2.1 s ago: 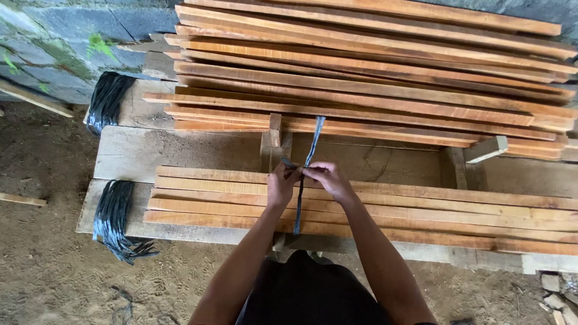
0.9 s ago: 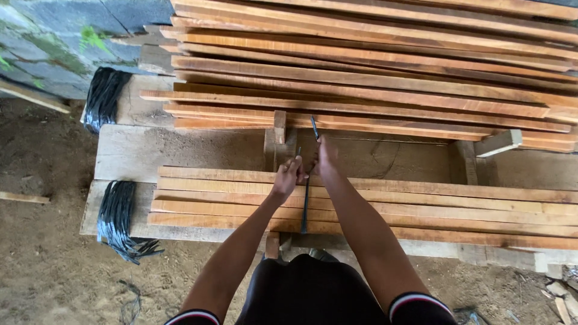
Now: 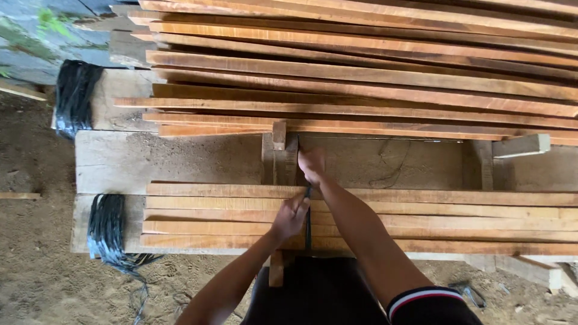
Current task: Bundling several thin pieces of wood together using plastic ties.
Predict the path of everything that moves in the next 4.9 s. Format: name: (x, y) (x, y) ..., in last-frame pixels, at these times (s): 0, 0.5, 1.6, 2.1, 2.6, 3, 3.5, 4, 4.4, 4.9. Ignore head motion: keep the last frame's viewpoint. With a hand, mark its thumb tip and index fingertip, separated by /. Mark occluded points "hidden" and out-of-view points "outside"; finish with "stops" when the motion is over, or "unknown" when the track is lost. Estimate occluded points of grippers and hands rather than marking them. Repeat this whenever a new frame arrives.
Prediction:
black plastic tie strip: (308, 197) (304, 198) (304, 195) (301, 195) (303, 195) (304, 192) (300, 195) (294, 190) (287, 193) (281, 201)
left hand: (307, 200)/(305, 214) (297, 172)/(299, 187) (297, 176)/(303, 189) (299, 192)/(298, 207) (297, 195)/(297, 199) (299, 179)/(301, 192) (296, 194)/(294, 209) (295, 182)/(289, 197) (285, 162)/(286, 170) (273, 156)/(277, 168)
right hand: (304, 153)/(304, 161) (301, 147)/(300, 158) (304, 143)/(302, 153) (306, 143)/(304, 155) (300, 144)/(300, 154) (306, 136)/(302, 148) (301, 144)/(298, 155) (310, 137)/(308, 149) (305, 182)/(303, 189) (287, 207)/(280, 189)

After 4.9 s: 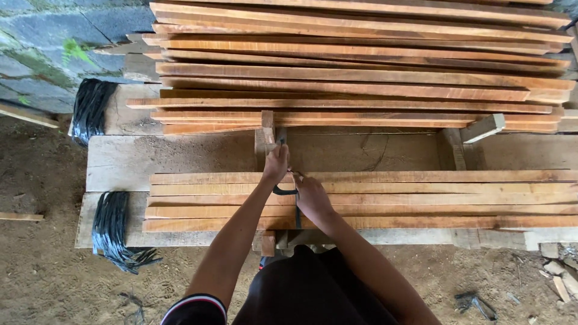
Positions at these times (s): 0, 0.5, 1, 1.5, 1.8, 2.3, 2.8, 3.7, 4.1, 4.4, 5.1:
black plastic tie strip: (295, 187) (297, 188) (298, 186) (298, 183) (301, 185) (302, 182) (303, 180) (309, 173) stops
left hand: (286, 147)/(289, 159) (299, 166)/(291, 176) (299, 159)/(297, 171) (304, 171)/(300, 163) (307, 174)/(304, 169) (305, 170)/(303, 168) (309, 171)/(302, 168) (309, 167)/(296, 166) (307, 167)/(298, 163) (308, 168)/(302, 161) (304, 166)/(304, 165)
right hand: (302, 189)/(294, 175) (299, 189)/(296, 177) (297, 188)/(296, 173) (317, 170)/(311, 151) (305, 154)/(302, 134) (316, 152)/(314, 138) (307, 171)/(304, 166) (310, 167)/(311, 165) (312, 167)/(312, 170) (315, 167)/(320, 170) (311, 164)/(312, 165)

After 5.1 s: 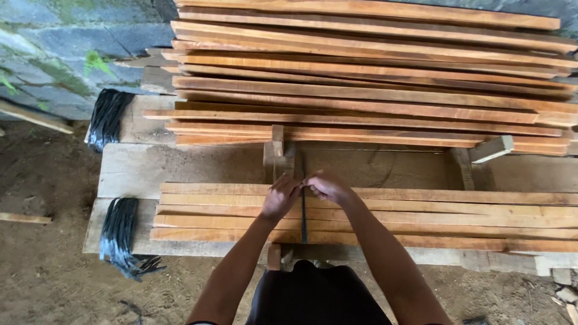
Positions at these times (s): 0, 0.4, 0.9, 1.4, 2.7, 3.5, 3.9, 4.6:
bundle of thin orange wooden slats: (377, 218) (377, 218) (377, 218) (377, 218) (358, 220) (368, 219) (367, 220) (337, 234)
black plastic tie strip: (303, 196) (303, 200) (301, 199) (301, 200) (276, 206) (291, 212) (295, 215) (268, 233)
left hand: (301, 186)/(300, 184) (299, 196)/(297, 195) (297, 189)/(296, 190) (295, 195)/(294, 199) (219, 203)/(215, 183) (226, 219)/(216, 198) (231, 230)/(220, 207) (176, 210)/(182, 210)
right hand: (308, 183)/(309, 184) (311, 182)/(311, 179) (308, 181)/(306, 173) (303, 174)/(305, 167) (300, 204)/(316, 185) (310, 208)/(321, 186) (318, 208)/(329, 186) (207, 240)/(226, 206)

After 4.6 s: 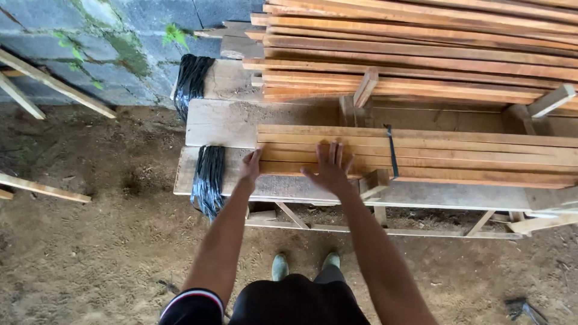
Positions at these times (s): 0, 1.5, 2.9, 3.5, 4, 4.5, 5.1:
bundle of thin orange wooden slats: (443, 157) (431, 154) stops
black plastic tie strip: hidden hidden (247, 136) (272, 148) (318, 141) (430, 133) (470, 119)
left hand: (260, 147)/(259, 151) (212, 165)/(204, 166) (246, 143)/(246, 142) (285, 154)/(277, 153) (327, 140)/(325, 138) (419, 124)/(417, 123) (486, 125)/(486, 121)
right hand: (301, 167)/(317, 141) (301, 163)/(320, 140) (300, 167)/(316, 142) (291, 171)/(289, 167) (401, 178)/(395, 177) (506, 160)/(511, 146) (507, 125)/(500, 116)

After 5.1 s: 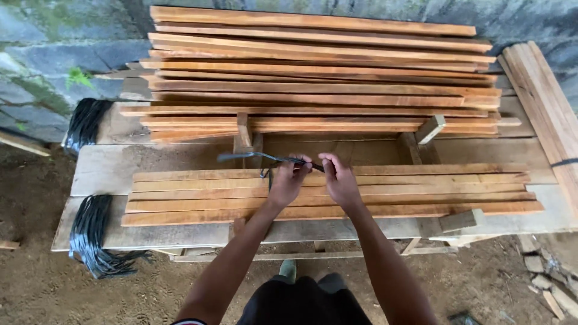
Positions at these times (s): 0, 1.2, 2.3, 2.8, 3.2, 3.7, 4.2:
black plastic tie strip: (294, 161) (391, 139) (379, 148) (390, 147) (389, 150) (384, 150) (386, 143)
left hand: (308, 166)/(308, 162) (388, 191)/(379, 172) (382, 211)/(387, 171) (379, 209)/(384, 176) (365, 216)/(368, 213) (371, 208)/(371, 203) (369, 212)/(379, 200)
right hand: (324, 165)/(319, 156) (403, 146)/(403, 148) (384, 153)/(384, 156) (392, 149)/(388, 147) (389, 151)/(386, 149) (384, 154)/(386, 161) (385, 146)/(383, 144)

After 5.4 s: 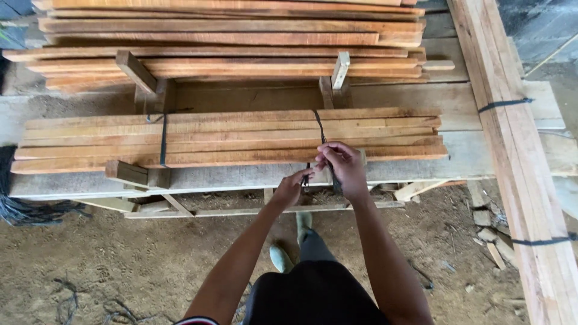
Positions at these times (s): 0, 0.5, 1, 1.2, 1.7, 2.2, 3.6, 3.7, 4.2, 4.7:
black plastic tie strip: (322, 137) (321, 129) (309, 155) (306, 153) (317, 154) (322, 149) (314, 146) (315, 148) (317, 149) (319, 149)
left hand: (296, 187)/(313, 169) (314, 167)/(314, 165) (309, 144)/(312, 151) (309, 142)/(312, 146) (303, 150)/(302, 141) (310, 155)/(315, 146) (309, 199)/(309, 199) (313, 217)/(311, 219) (303, 230)/(299, 234) (299, 199)/(300, 198)
right hand: (325, 150)/(319, 146) (320, 137)/(317, 137) (317, 151)/(316, 154) (312, 149)/(310, 156) (315, 151)/(320, 156) (316, 142)/(327, 150) (311, 150)/(315, 153) (311, 151)/(315, 154) (316, 156)/(315, 156) (316, 154)/(316, 154)

